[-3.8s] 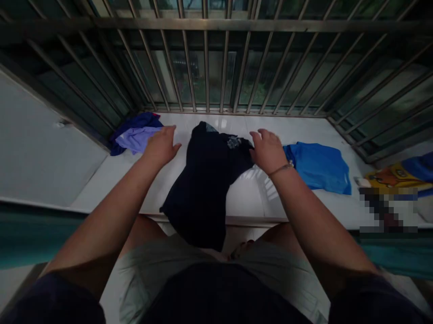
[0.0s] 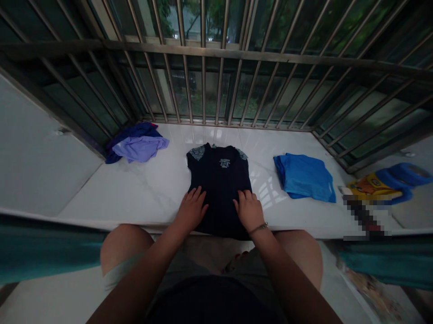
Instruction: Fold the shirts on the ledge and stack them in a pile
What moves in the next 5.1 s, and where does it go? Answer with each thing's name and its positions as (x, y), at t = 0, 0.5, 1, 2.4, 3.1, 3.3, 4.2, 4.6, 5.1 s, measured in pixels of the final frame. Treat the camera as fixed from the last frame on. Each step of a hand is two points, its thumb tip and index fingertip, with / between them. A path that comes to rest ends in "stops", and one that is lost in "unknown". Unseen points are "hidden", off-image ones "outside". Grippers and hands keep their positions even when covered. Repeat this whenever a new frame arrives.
navy shirt with patterned sleeves: (219, 192) (222, 200) (226, 197) (227, 200) stops
left hand: (204, 204)/(205, 193) (208, 218)/(208, 209) (227, 179)/(224, 171) stops
right hand: (237, 200)/(238, 195) (243, 216)/(244, 221) (245, 173)/(250, 172) (244, 174)/(251, 167) (251, 173)/(254, 171) (252, 172)/(255, 170) (238, 178)/(238, 176) (243, 175)/(247, 169) (239, 177)/(240, 176)

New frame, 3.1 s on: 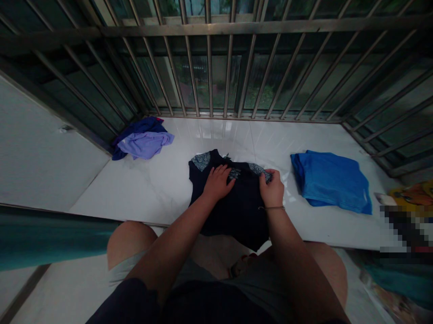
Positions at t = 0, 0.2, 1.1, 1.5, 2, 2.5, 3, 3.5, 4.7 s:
right hand: (262, 174)/(265, 172) (262, 174)/(266, 171) (247, 180)/(246, 177) (252, 176)/(258, 169) (248, 178)/(248, 177) stops

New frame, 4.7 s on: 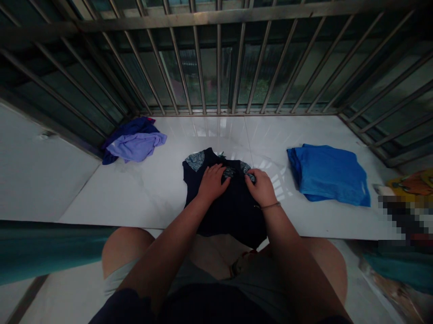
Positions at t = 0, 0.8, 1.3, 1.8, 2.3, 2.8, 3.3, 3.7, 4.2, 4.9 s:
right hand: (246, 176)/(245, 175) (246, 176)/(245, 175) (246, 176)/(246, 175) (258, 170)/(256, 170) (260, 168)/(263, 168) (260, 171)/(265, 172) (262, 169)/(269, 167) (268, 169)/(276, 166) (249, 173)/(254, 166) (260, 170)/(260, 170)

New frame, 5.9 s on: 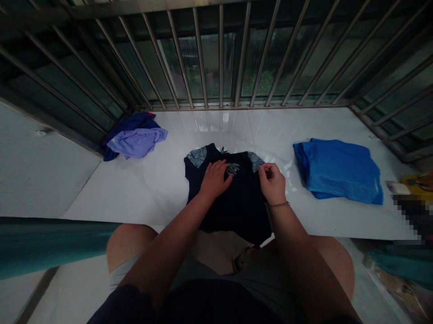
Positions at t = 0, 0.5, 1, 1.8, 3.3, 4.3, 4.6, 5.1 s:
right hand: (259, 166)/(260, 170) (253, 168)/(255, 171) (250, 170)/(252, 173) (247, 172)/(251, 165) (250, 170)/(253, 175) stops

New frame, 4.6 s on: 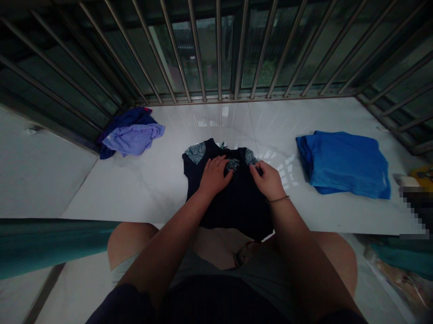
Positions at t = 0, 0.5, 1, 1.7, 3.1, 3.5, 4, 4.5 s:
right hand: (250, 165)/(254, 172) (250, 165)/(254, 172) (250, 165)/(255, 172) (277, 157)/(273, 165) (270, 160)/(273, 150) (262, 162)/(259, 155) (238, 178)/(240, 163) (249, 171)/(246, 168)

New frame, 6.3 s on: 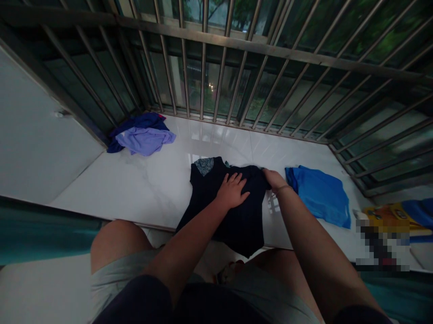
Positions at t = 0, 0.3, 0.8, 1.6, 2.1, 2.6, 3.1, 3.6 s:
left hand: (249, 192)/(246, 180) (244, 189)/(245, 178) (245, 186)/(246, 179) (241, 185)/(244, 181) (241, 185)/(244, 182) (241, 185)/(244, 182) (241, 184)/(243, 184) (238, 190)/(238, 185)
right hand: (262, 167)/(261, 171) (252, 177)/(253, 173) (249, 194)/(248, 183) (258, 196)/(258, 191) (256, 196)/(256, 192) (254, 193)/(253, 189) (248, 194)/(248, 184) (248, 193)/(247, 184)

